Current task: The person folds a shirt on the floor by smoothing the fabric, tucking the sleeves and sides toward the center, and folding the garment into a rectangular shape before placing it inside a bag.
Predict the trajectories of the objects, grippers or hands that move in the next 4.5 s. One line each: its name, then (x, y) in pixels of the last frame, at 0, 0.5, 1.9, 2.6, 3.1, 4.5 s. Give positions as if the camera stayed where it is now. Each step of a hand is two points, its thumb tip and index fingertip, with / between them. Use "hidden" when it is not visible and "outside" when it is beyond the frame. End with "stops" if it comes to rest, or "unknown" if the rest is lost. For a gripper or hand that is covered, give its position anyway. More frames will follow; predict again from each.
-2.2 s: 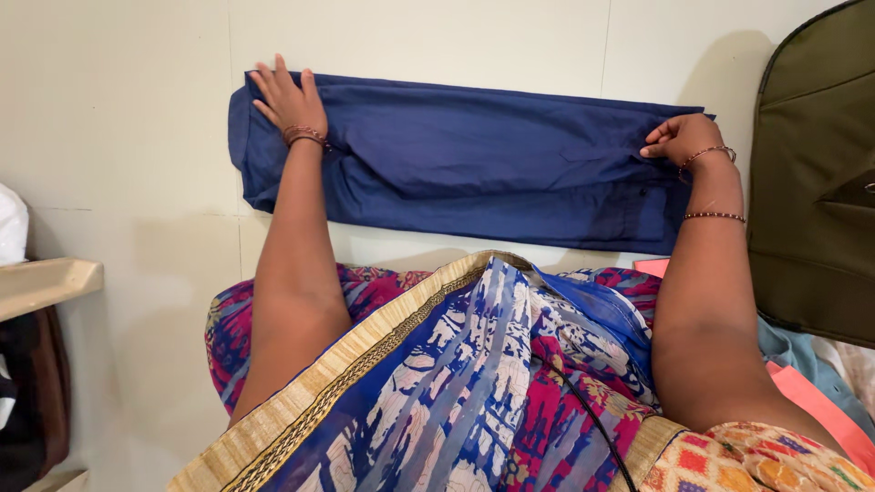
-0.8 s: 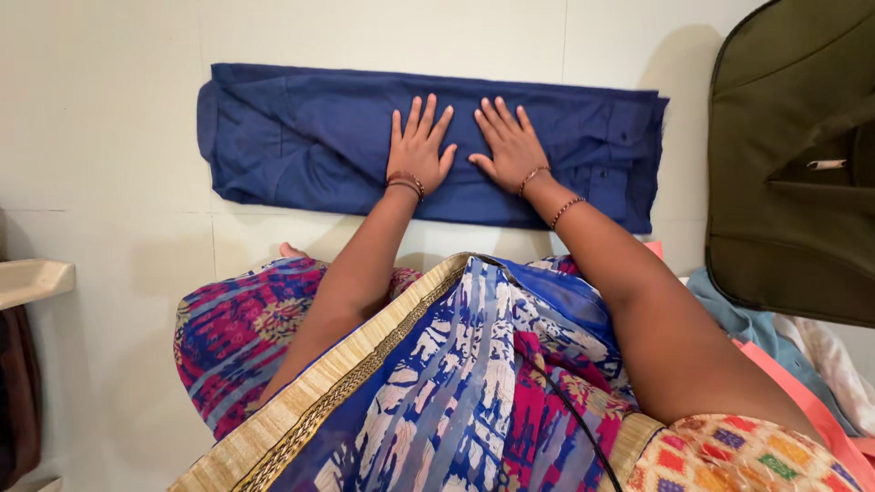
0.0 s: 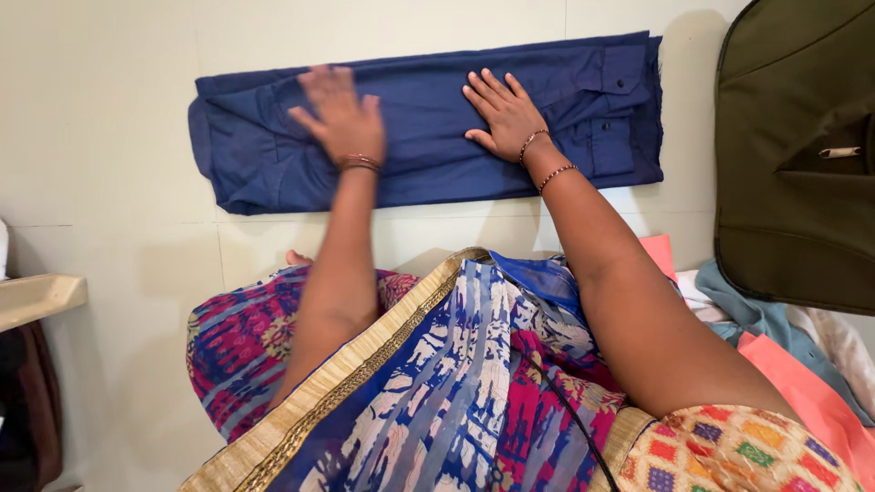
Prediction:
navy blue shirt: (429, 127) (429, 127) (429, 127) (429, 127) (413, 160) (354, 155)
left hand: (373, 99)/(341, 69) (421, 116)/(409, 78) (371, 79)/(343, 54) (354, 126)/(323, 96) (417, 179)/(390, 143) (457, 142)/(479, 135)
right hand: (465, 135)/(465, 87) (551, 82)/(572, 45) (479, 102)/(489, 60) (517, 132)/(530, 91) (608, 123)/(622, 117) (494, 149)/(511, 133)

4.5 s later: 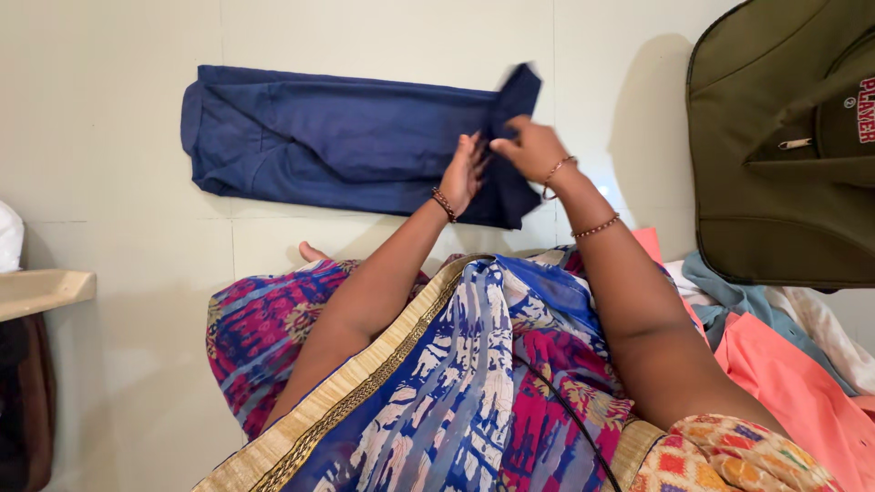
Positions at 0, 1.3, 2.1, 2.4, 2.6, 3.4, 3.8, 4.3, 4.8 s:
left hand: (462, 138)/(483, 133) (486, 193)/(484, 152) (487, 194)/(480, 159) (485, 193)/(484, 150) (485, 193)/(487, 147) (482, 204)/(491, 161) (456, 227)/(463, 190) (235, 381)/(241, 380) (121, 432)/(165, 435)
right hand: (499, 144)/(515, 129) (469, 165)/(473, 124) (461, 166)/(444, 138) (455, 134)/(445, 98) (454, 110)/(454, 71) (491, 174)/(494, 140) (483, 195)/(492, 145) (491, 197)/(481, 142) (489, 214)/(488, 176)

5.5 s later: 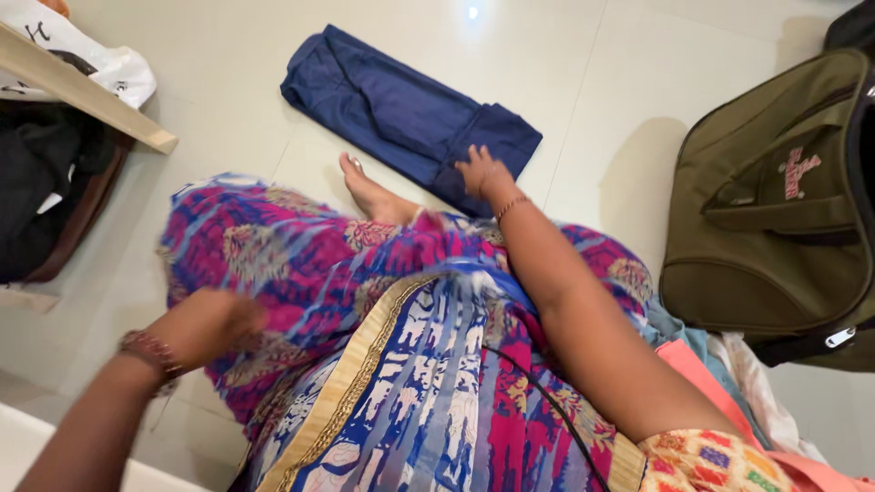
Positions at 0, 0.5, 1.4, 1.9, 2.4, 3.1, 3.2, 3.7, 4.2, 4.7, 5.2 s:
navy blue shirt: (410, 119) (399, 118) (455, 115) (452, 103) (453, 115) (479, 113) (479, 116) (487, 126) (491, 128) (480, 125) (468, 145)
left hand: (266, 318)/(263, 317) (477, 258)/(471, 255) (404, 179)/(399, 178) (456, 199)/(445, 200) (409, 169)/(399, 149) (419, 148)/(415, 134) (421, 145)/(412, 130) (414, 154)/(402, 148) (416, 152)/(407, 148) (413, 146)/(422, 131) (399, 168)/(432, 143)
right hand: (467, 195)/(457, 167) (479, 211)/(474, 190) (505, 172)/(513, 153) (486, 170)/(496, 141) (487, 149)/(504, 132) (451, 143)/(460, 114) (463, 143)/(473, 116) (469, 180)/(505, 187) (455, 198)/(461, 188) (496, 170)/(496, 162) (518, 196)/(501, 182)

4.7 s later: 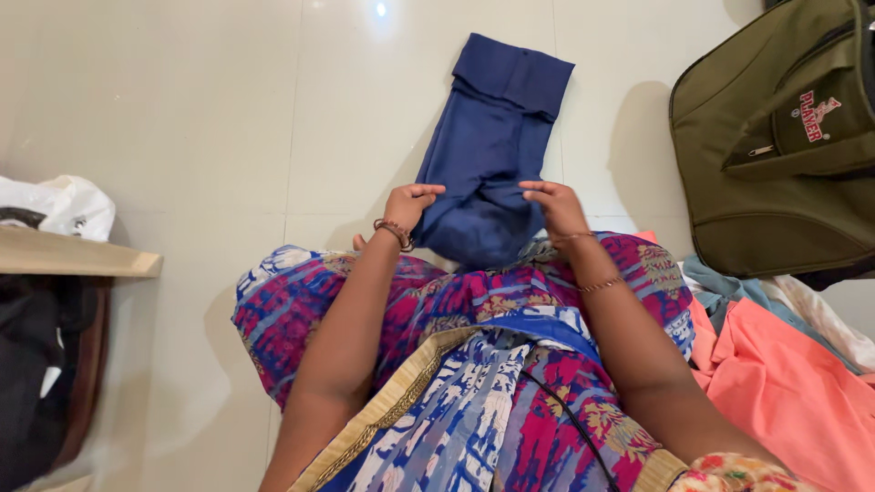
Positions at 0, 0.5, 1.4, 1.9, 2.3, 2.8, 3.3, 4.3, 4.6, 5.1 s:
navy blue shirt: (495, 153) (499, 176) (493, 147) (489, 166) (487, 165) (483, 139) (486, 132) (469, 95) stops
left hand: (433, 196)/(437, 178) (435, 229)/(460, 192) (446, 167)/(460, 158) (444, 173)/(453, 164) (443, 155)/(427, 149) (436, 144)/(434, 126) (443, 157)/(427, 117) (475, 188)/(460, 142) (475, 184)/(464, 141) (456, 158)/(441, 127)
right hand: (526, 194)/(522, 185) (567, 219)/(542, 209) (543, 161)/(547, 156) (536, 159)/(535, 158) (527, 154)/(546, 143) (535, 146)/(534, 129) (534, 150)/(542, 116) (469, 158)/(488, 118) (502, 129)/(530, 101) (468, 165)/(477, 127)

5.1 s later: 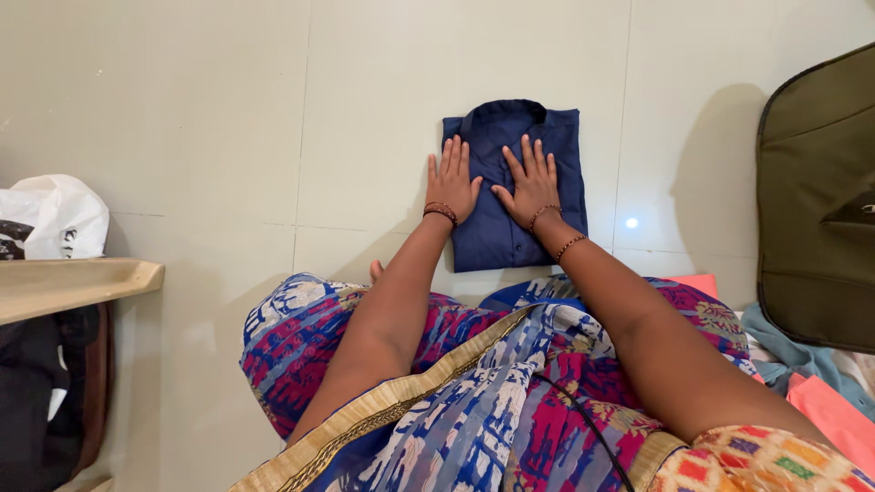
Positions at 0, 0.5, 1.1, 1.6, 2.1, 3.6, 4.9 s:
navy blue shirt: (515, 187) (515, 187) (515, 187) (515, 187) (515, 187) (515, 187) (504, 209)
left hand: (479, 179)/(464, 144) (467, 154)/(447, 116) (508, 180)/(501, 143) (505, 169)/(499, 130) (503, 159)/(498, 123) (471, 170)/(459, 138) (507, 268)/(492, 226)
right hand: (493, 189)/(505, 148) (492, 189)/(501, 148) (509, 165)/(531, 128) (520, 124)/(556, 89) (498, 195)/(514, 159) (511, 180)/(512, 155) (518, 231)/(518, 190)

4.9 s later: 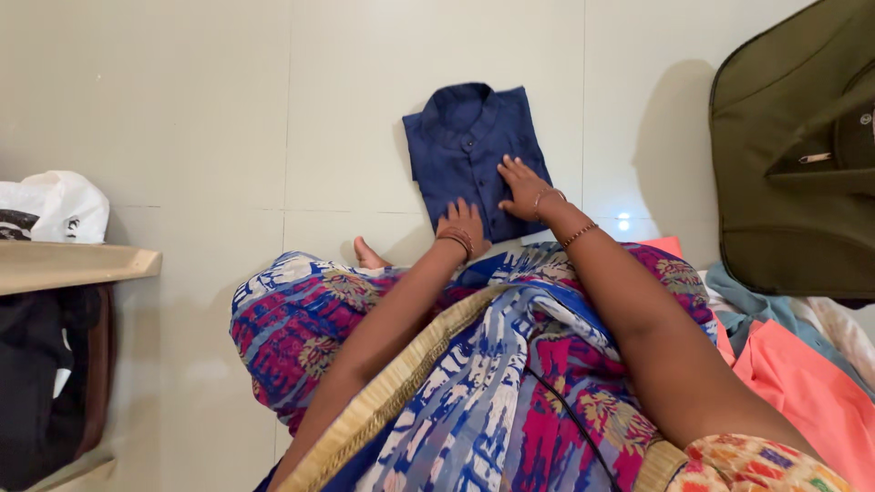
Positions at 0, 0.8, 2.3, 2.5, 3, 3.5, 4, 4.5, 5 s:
navy blue shirt: (479, 168) (482, 163) (482, 163) (482, 163) (482, 163) (482, 163) (482, 163) (491, 118) (497, 120)
left hand: (490, 238)/(476, 198) (506, 250)/(505, 214) (469, 170)/(443, 139) (499, 197)/(478, 154) (497, 209)/(486, 156) (495, 208)/(486, 155) (491, 194)/(489, 153) (479, 198)/(491, 148) (480, 206)/(490, 155)
right hand: (502, 203)/(502, 163) (497, 148)/(516, 115) (470, 165)/(463, 143) (497, 138)/(496, 114) (506, 142)/(513, 115) (506, 136)/(529, 108) (492, 171)/(507, 138) (495, 118)/(518, 92) (495, 134)/(513, 104)

